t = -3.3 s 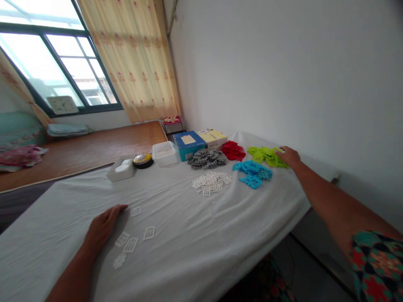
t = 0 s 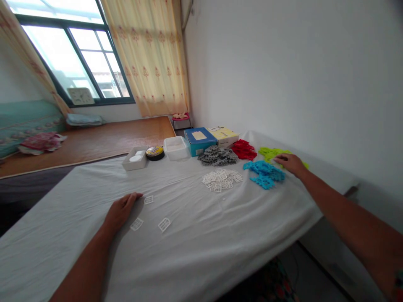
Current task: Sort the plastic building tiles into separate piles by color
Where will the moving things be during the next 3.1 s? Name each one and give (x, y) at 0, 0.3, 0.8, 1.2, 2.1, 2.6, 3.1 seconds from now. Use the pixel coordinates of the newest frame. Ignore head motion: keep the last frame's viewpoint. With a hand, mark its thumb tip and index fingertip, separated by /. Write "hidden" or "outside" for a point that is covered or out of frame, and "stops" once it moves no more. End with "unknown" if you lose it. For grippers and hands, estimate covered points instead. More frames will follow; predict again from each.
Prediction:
white flower-shaped tile: (278, 160) (230, 172) hidden hidden hidden hidden hidden
right hand: (268, 158)/(267, 162) (229, 171)/(227, 171) (166, 234)/(165, 228) (164, 233)/(168, 227) (152, 209)/(151, 206) (195, 184)/(192, 183) (154, 223)/(150, 217)

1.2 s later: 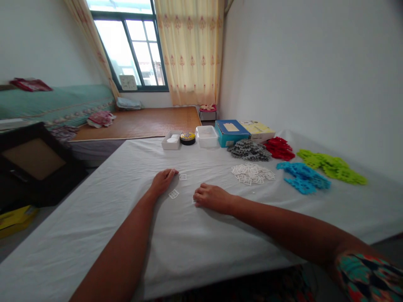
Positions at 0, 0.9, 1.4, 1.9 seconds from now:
right hand: (195, 205)/(198, 201) (184, 184)/(183, 181) (224, 171)/(221, 169) (187, 195)/(184, 189)

